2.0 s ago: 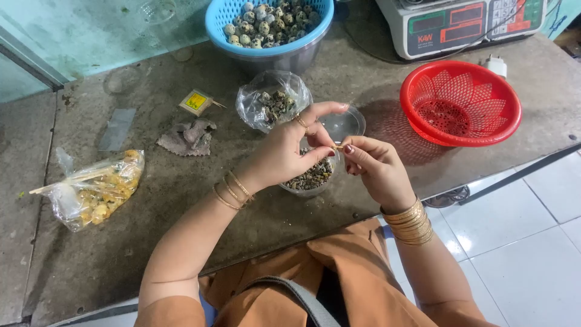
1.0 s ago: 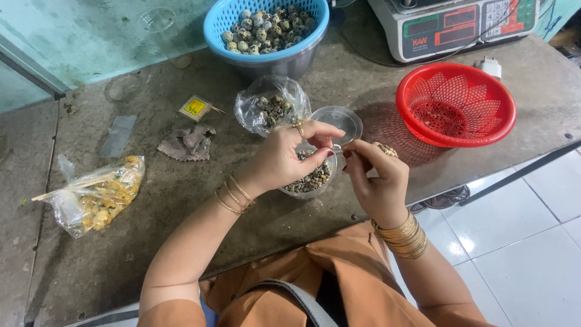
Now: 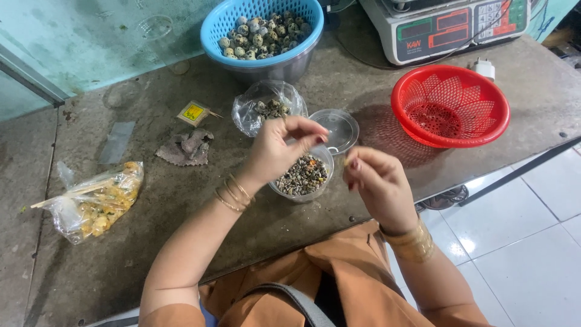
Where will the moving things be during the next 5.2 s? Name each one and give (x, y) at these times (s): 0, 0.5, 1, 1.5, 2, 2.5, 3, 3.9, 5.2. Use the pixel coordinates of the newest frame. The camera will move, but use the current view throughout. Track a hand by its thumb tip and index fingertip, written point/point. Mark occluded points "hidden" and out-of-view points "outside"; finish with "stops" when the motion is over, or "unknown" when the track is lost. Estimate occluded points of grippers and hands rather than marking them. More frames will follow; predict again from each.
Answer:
wooden toothpick: (346, 162) (351, 176) (356, 192) (346, 163) (333, 157) (330, 157) (334, 148) (368, 266) (325, 153)
left hand: (327, 137)/(331, 135) (264, 119)/(275, 107) (317, 180)/(315, 175) (313, 162)/(309, 165) (317, 154)/(316, 153) (322, 154)/(318, 155) (326, 149)/(327, 147) (282, 127)/(282, 126) (314, 153)/(317, 153)
right hand: (352, 160)/(346, 168) (397, 283)/(394, 301) (364, 186)/(363, 190) (348, 162)/(342, 155) (348, 157)/(339, 154) (344, 158)/(336, 154) (340, 150)/(335, 149) (377, 257)/(377, 262) (339, 156)/(332, 155)

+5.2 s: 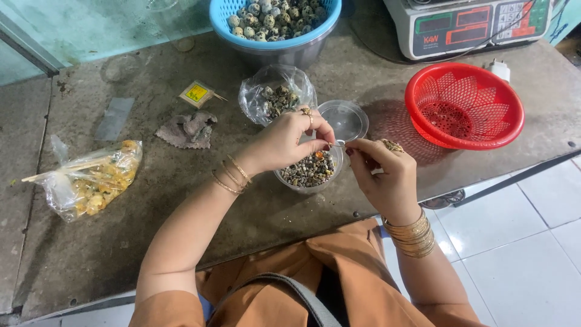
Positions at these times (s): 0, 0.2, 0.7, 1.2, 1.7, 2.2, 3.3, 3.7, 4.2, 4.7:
wooden toothpick: (340, 145) (341, 144) (346, 137) (373, 172) (380, 259) (358, 193) (344, 150) (340, 154) (347, 147) (349, 141)
tiny snail shell: (330, 144) (332, 143) (341, 135) hidden hidden hidden hidden hidden hidden hidden
tiny snail shell: hidden hidden hidden hidden hidden hidden (334, 149) (334, 153) (340, 144) (344, 140)
left hand: (327, 144)/(330, 144) (330, 143)/(331, 144) (341, 135)/(340, 133) (299, 104)/(303, 105) (298, 123)/(298, 124) (318, 148)/(310, 155) (329, 153)/(353, 114) (328, 152)/(358, 126) (339, 141)/(340, 138) (344, 139)/(345, 138)
right hand: (353, 150)/(346, 147) (356, 148)/(348, 146) (351, 138)/(348, 138) (358, 192)/(356, 216) (393, 243)/(385, 252) (370, 192)/(365, 189) (359, 151)/(353, 147) (354, 153)/(347, 151) (360, 147)/(352, 142) (354, 143)/(348, 142)

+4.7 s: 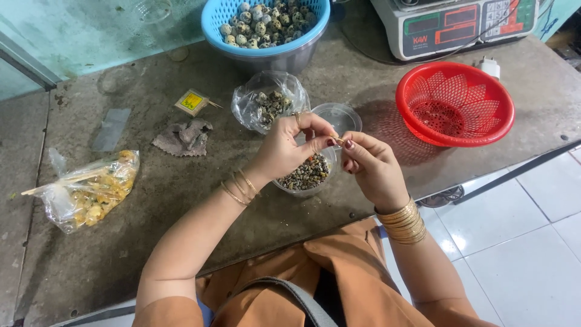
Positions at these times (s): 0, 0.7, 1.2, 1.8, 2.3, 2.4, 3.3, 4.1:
right hand: (346, 143)/(340, 142) (352, 146)/(346, 142) (348, 141)/(344, 141) (353, 142)/(346, 141) (357, 147)/(348, 142) (352, 148)/(344, 142) (352, 143)/(347, 142) (350, 143)/(342, 143)

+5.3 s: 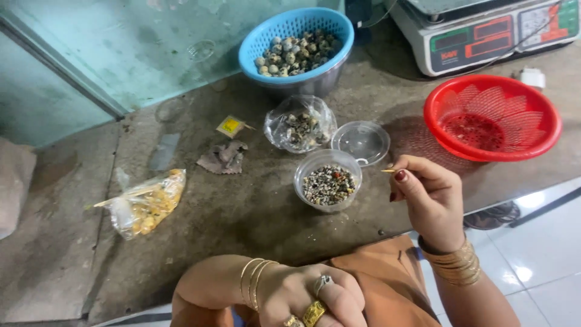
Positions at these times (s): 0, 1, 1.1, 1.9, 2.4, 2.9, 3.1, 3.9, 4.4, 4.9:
wooden toothpick: (389, 171) (385, 169) (381, 175) (369, 172) (366, 174) (365, 166) (364, 163) stops
tiny snail shell: hidden hidden hidden (357, 170) (359, 172) (357, 166) (356, 163) (355, 160) stops
left hand: outside (307, 239)/(315, 230) (340, 209)/(349, 187) (355, 170)/(359, 165) (358, 170)/(359, 160) (357, 165)/(362, 161) (356, 163)/(358, 159) (357, 160)/(359, 156) (347, 162)/(352, 156) (349, 159)/(355, 151)
right hand: (399, 173)/(393, 172) (397, 172)/(391, 170) (394, 176)/(390, 175) (385, 173)/(378, 176) (386, 174)/(374, 176) (374, 167)/(367, 168) (372, 163)/(365, 164) (371, 162)/(367, 158) (371, 162)/(363, 159) (376, 159)/(368, 156)

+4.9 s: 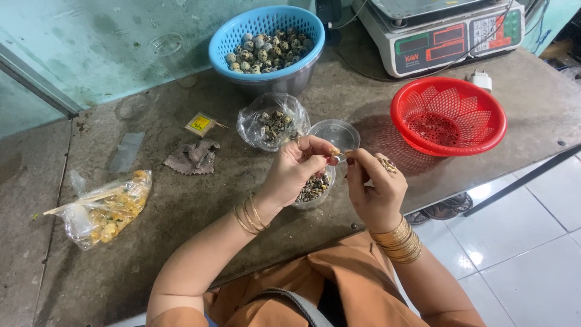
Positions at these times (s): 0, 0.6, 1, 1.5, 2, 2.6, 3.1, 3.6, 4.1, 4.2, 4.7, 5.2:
wooden toothpick: (342, 160) (353, 155) (360, 187) (373, 247) (347, 215) (338, 164) (337, 162) (331, 162) (335, 154) (336, 154) (342, 179) (350, 214)
tiny snail shell: (333, 156) (335, 169) hidden hidden hidden hidden hidden hidden hidden hidden hidden hidden
tiny snail shell: hidden hidden hidden hidden hidden (315, 168) (322, 161) (324, 161) (329, 151) (329, 152) hidden hidden
left hand: (330, 158)/(335, 150) (330, 171)/(345, 149) (273, 124)/(277, 121) (296, 158)/(298, 163) (295, 179)/(299, 186) (313, 167)/(316, 171) (325, 161)/(324, 159) (327, 161)/(328, 161) (330, 153)/(329, 151) (332, 153)/(331, 151) (262, 126)/(264, 129) (295, 153)/(293, 156)
right hand: (356, 157)/(349, 154) (360, 157)/(352, 159) (384, 304)/(375, 315) (381, 245)/(371, 246) (356, 209)/(352, 211) (346, 169)/(339, 162) (347, 164)/(339, 161) (347, 164)/(339, 163) (341, 156)/(337, 154) (341, 157)/(336, 155) (373, 303)/(368, 310) (359, 213)/(357, 216)

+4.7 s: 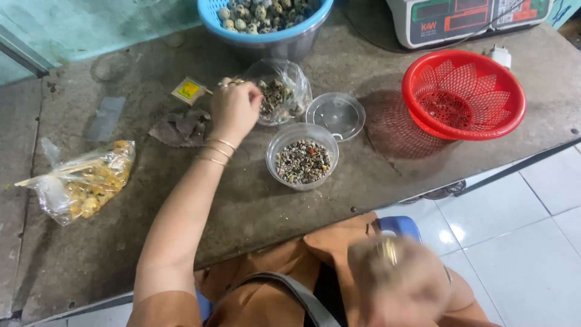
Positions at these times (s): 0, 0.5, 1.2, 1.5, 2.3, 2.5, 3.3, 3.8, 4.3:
wooden toothpick: (349, 162) (359, 203) (343, 163) (337, 145) (335, 147) (339, 138) (352, 169) (362, 195) (347, 173)
tiny snail shell: hidden hidden hidden (318, 145) (329, 144) (333, 139) hidden hidden hidden
left hand: (259, 95)/(260, 100) (294, 128)/(292, 131) (303, 144)/(298, 148) (318, 145)/(315, 147) (328, 143)/(326, 143) (329, 137)/(329, 138) (258, 99)/(259, 103) (298, 147)/(298, 151) (300, 155)/(297, 161)
right hand: (386, 309)/(377, 311) (370, 203)/(366, 205) (354, 164)/(350, 161) (352, 146)/(346, 140) (351, 148)/(345, 147) (349, 143)/(344, 139) outside/(391, 326) (372, 194)/(364, 193) (360, 173)/(355, 170)

